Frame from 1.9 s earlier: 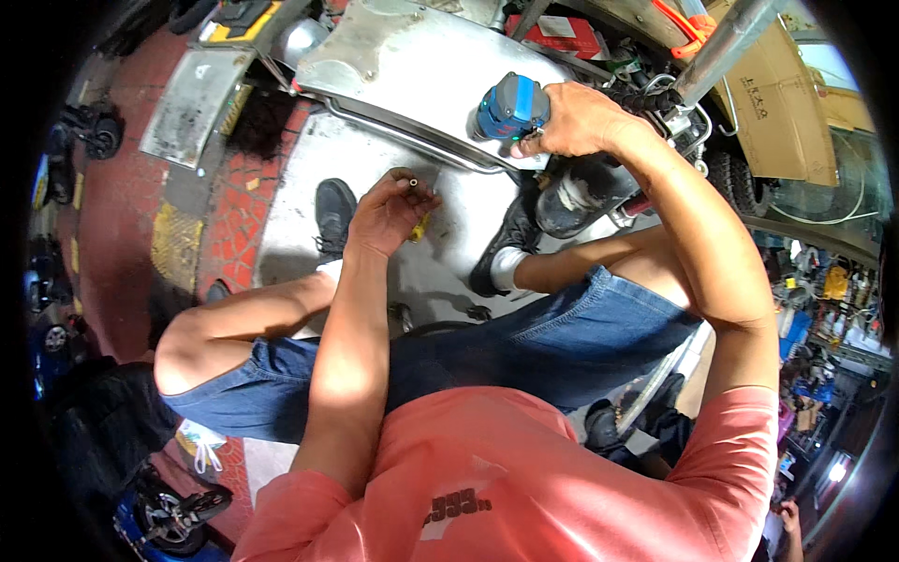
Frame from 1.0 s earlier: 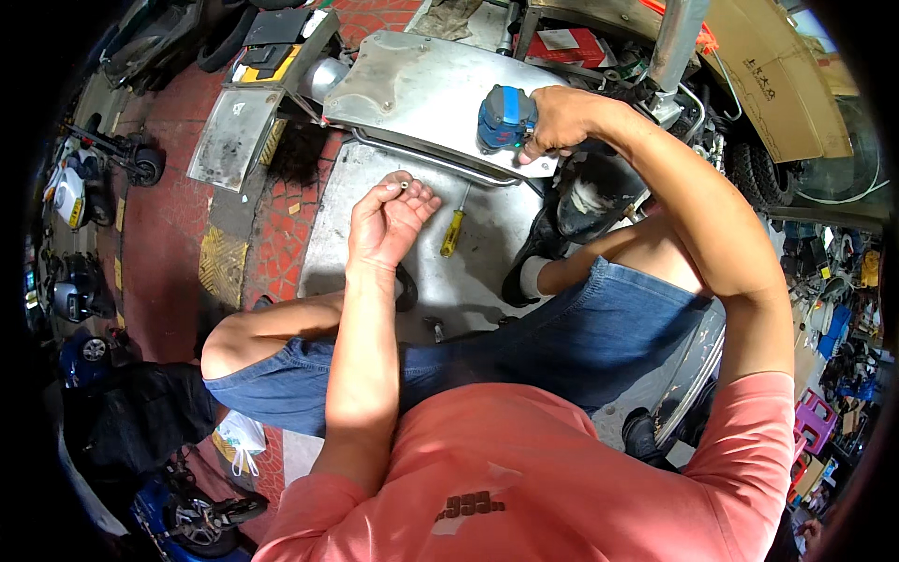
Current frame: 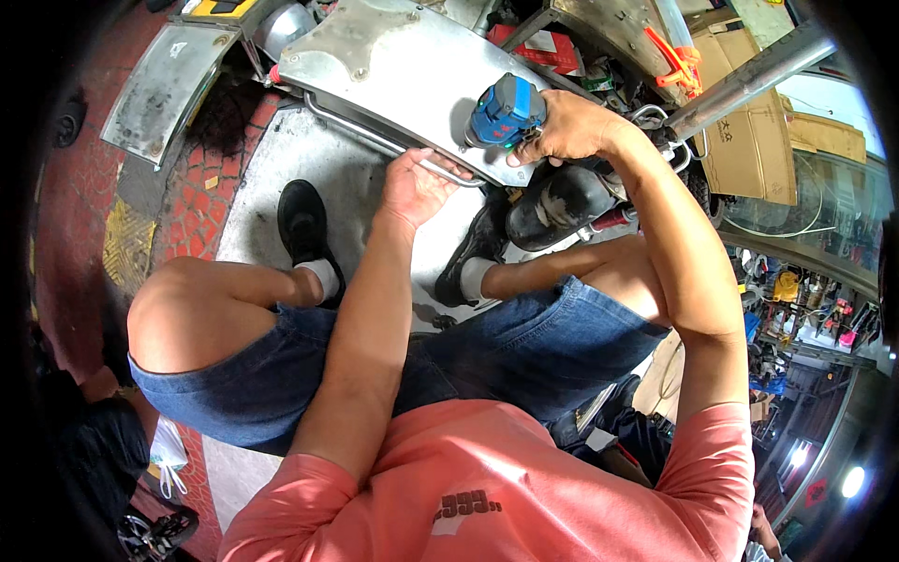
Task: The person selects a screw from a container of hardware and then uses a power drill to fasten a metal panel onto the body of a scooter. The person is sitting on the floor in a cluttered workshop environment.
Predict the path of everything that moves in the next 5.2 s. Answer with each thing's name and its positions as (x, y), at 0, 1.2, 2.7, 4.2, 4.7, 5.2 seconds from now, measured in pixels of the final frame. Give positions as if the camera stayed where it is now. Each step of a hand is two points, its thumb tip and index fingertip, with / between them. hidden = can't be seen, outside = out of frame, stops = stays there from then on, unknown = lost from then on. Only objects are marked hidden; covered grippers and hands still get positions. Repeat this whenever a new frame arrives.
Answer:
blue cordless drill: (507, 112) (476, 122) (485, 125) (531, 119) stops
left hand: (425, 149)/(442, 158) (431, 156)/(443, 147) (456, 157)/(461, 150) (458, 139)/(453, 121) (456, 141)/(452, 116) (406, 128)/(399, 115)
right hand: (517, 167)/(529, 135) (518, 150)/(526, 129) (491, 177)/(520, 149) (502, 156)/(511, 157) (501, 158)/(505, 155) (505, 139)/(509, 151)

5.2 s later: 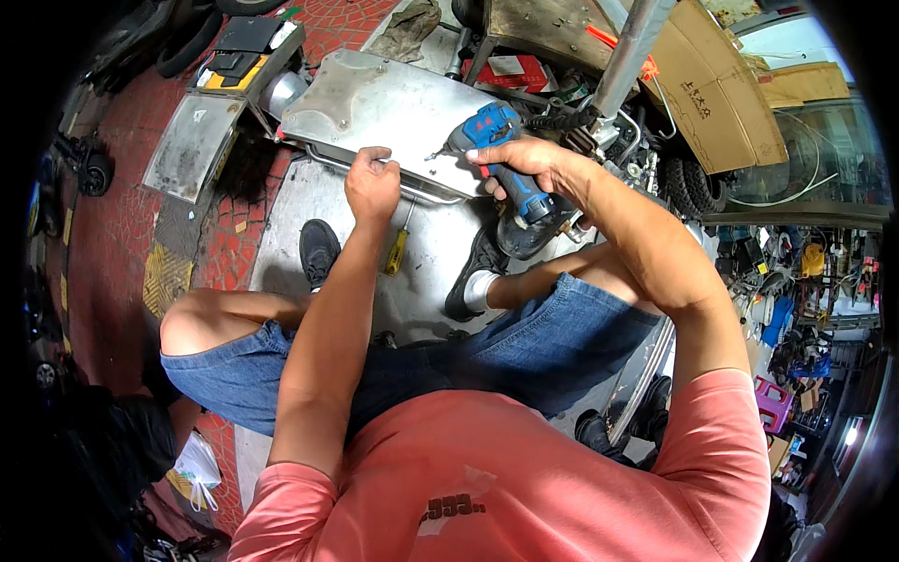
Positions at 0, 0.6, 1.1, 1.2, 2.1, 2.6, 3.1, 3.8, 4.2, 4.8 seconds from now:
blue cordless drill: (489, 133) (450, 116) (426, 123) (439, 122) (437, 97) (471, 112) (475, 122) (470, 118) stops
silver screw: (430, 157) hidden hidden hidden hidden (414, 137) (417, 137) (419, 133) (417, 133) (409, 129)
left hand: (392, 164)/(387, 153) (404, 169)/(393, 158) (412, 167)/(391, 155) (412, 166)/(392, 154) (397, 166)/(382, 166) (394, 170)/(383, 177) (415, 170)/(403, 161) (418, 170)/(411, 144) (416, 172)/(409, 144) (401, 161)/(396, 156)
right hand: (468, 157)/(477, 167) (464, 156)/(490, 134) (474, 135)/(476, 129) (480, 140)/(483, 133) (452, 131)/(466, 120) (451, 148)/(463, 148) (453, 156)/(462, 158) (446, 154)/(458, 156) (447, 152)/(457, 153) (441, 146)/(451, 147)

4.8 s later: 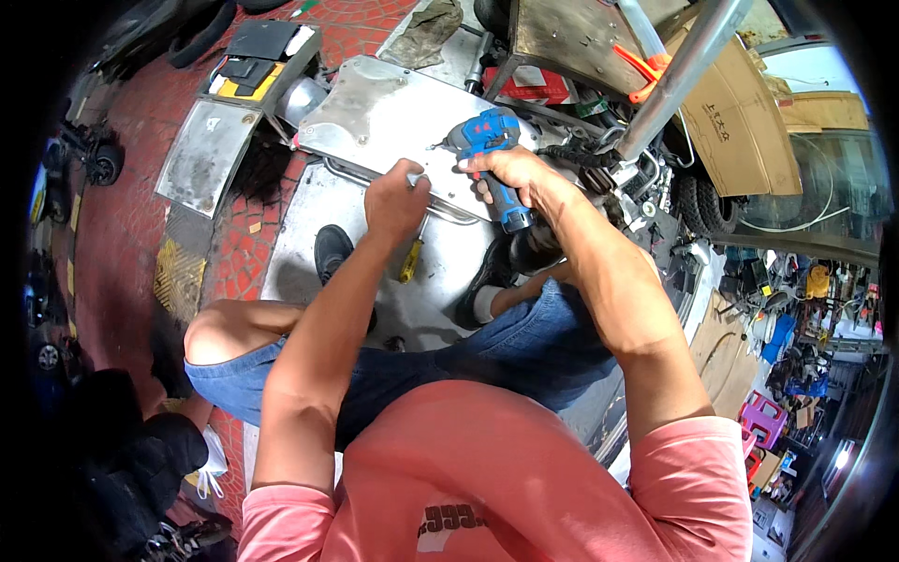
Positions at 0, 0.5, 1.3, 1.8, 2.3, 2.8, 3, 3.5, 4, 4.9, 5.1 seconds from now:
blue cordless drill: (487, 138) (490, 142) (491, 151) (491, 136) (488, 129) (484, 130) (483, 133) (515, 137) (518, 143) (504, 139) (503, 138)
small metal nut: hidden (365, 179) (355, 179) hidden hidden hidden hidden hidden hidden (367, 151) (369, 150)
silver screw: (430, 148) (429, 147) (430, 147) (413, 125) (401, 122) (395, 127) (386, 130) (424, 127) (410, 128) (381, 130) (383, 131)
left hand: (420, 178)/(415, 172) (365, 191)/(379, 145) (345, 179)/(357, 153) (347, 183)/(355, 164) (361, 184)/(364, 168) (386, 213)/(394, 206) (393, 208)/(400, 202) (405, 234)/(406, 234) (424, 214)/(430, 204) (354, 152)/(362, 147) (353, 152)/(361, 146)
right hand: (461, 168)/(471, 167) (463, 166)/(473, 167) (465, 167)/(473, 178) (474, 149)/(476, 167) (489, 153)/(462, 163) (479, 160)/(461, 170) (478, 164)/(456, 169) (503, 170)/(483, 178) (506, 175)/(485, 181) (480, 179)/(469, 171) (480, 178)/(468, 170)

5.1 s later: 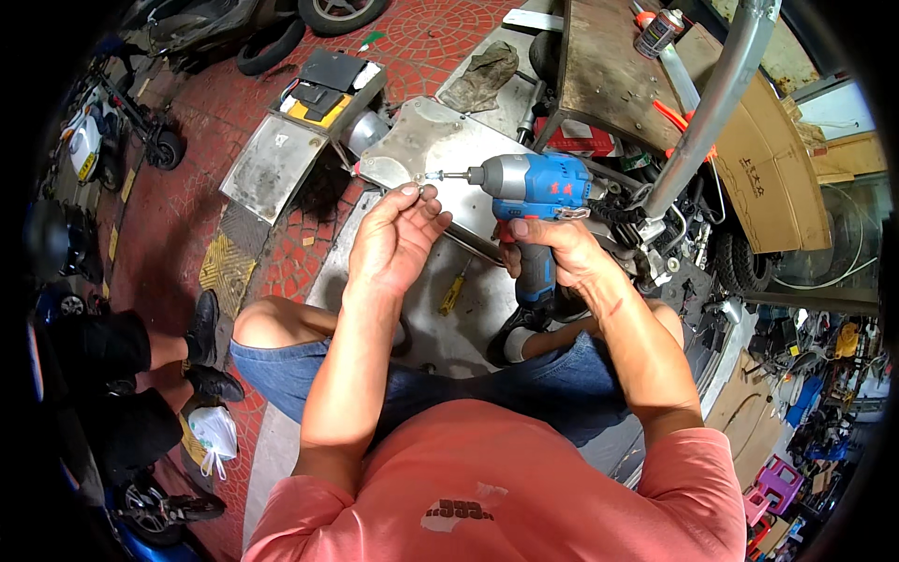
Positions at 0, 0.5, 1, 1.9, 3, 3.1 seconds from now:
blue cordless drill: (538, 191) (539, 191) (543, 191) (541, 195) (547, 213) (547, 214)
silver screw: (434, 176) (433, 174) (435, 177) (435, 182) (435, 198) (437, 199)
left hand: (407, 190)/(415, 185) (401, 185)/(416, 171) (398, 192)/(412, 172) (403, 192)/(414, 174) (419, 204)/(424, 186) (422, 205)/(426, 188)
right hand: (514, 226)/(506, 218) (517, 226)/(505, 216) (522, 232)/(506, 215) (519, 238)/(506, 216) (514, 262)/(514, 241) (516, 262)/(515, 241)

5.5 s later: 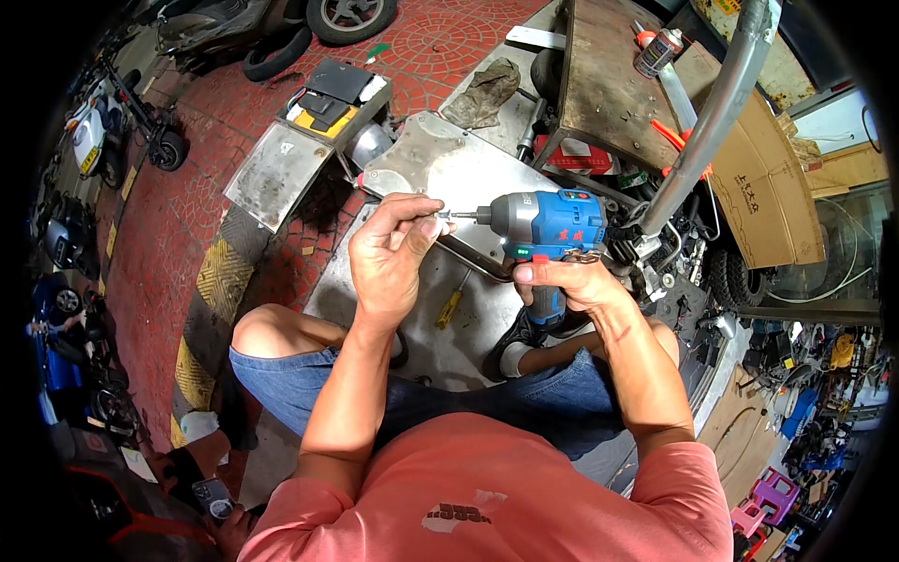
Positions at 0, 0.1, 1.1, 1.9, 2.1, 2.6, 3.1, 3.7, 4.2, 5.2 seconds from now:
blue cordless drill: (551, 229) (550, 229) (548, 228) (567, 230) (571, 256) (560, 268) (529, 251) (517, 236) stops
silver screw: (444, 215) (444, 215) (442, 213) (481, 204) (499, 233) (496, 252) hidden hidden hidden hidden
left hand: (435, 224)/(439, 209) (435, 224)/(439, 209) (432, 223)/(436, 205) (436, 229)/(447, 222) (453, 256)/(460, 254) (463, 253)/(470, 251) (464, 255)/(469, 250) (465, 272)/(470, 266) (471, 259)/(476, 256) (466, 260)/(479, 258)
right hand: (521, 273)/(516, 252) (521, 273)/(516, 253) (519, 275)/(513, 249) (544, 265)/(532, 258) (544, 282)/(540, 276) (538, 293)/(541, 285) (537, 280)/(548, 268) (538, 262)/(551, 247) (532, 272)/(553, 252) (532, 271)/(551, 246)

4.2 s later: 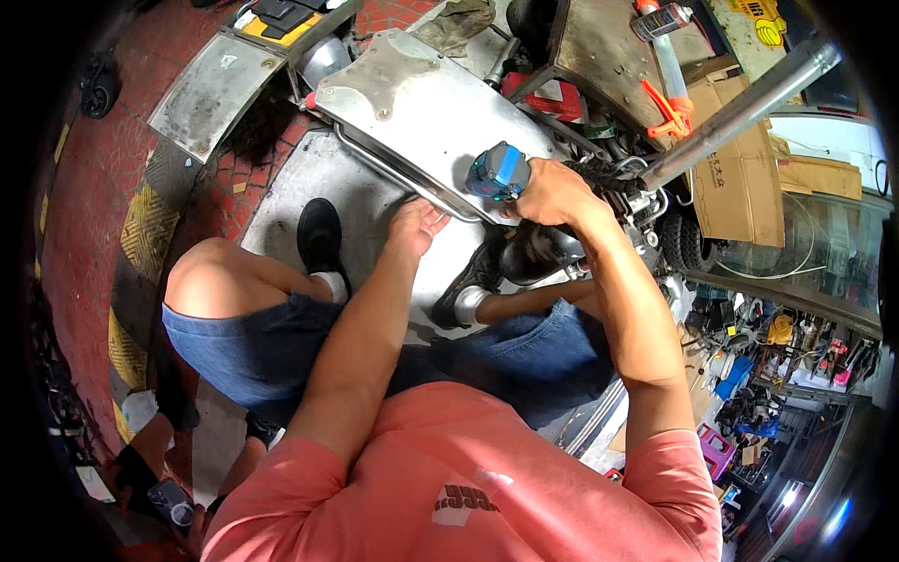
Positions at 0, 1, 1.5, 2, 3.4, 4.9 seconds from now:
left hand: (426, 195)/(431, 192) (422, 196)/(437, 193) (446, 196)/(450, 195) (449, 197)/(448, 197) (424, 197)/(442, 199) (428, 210)/(429, 212)

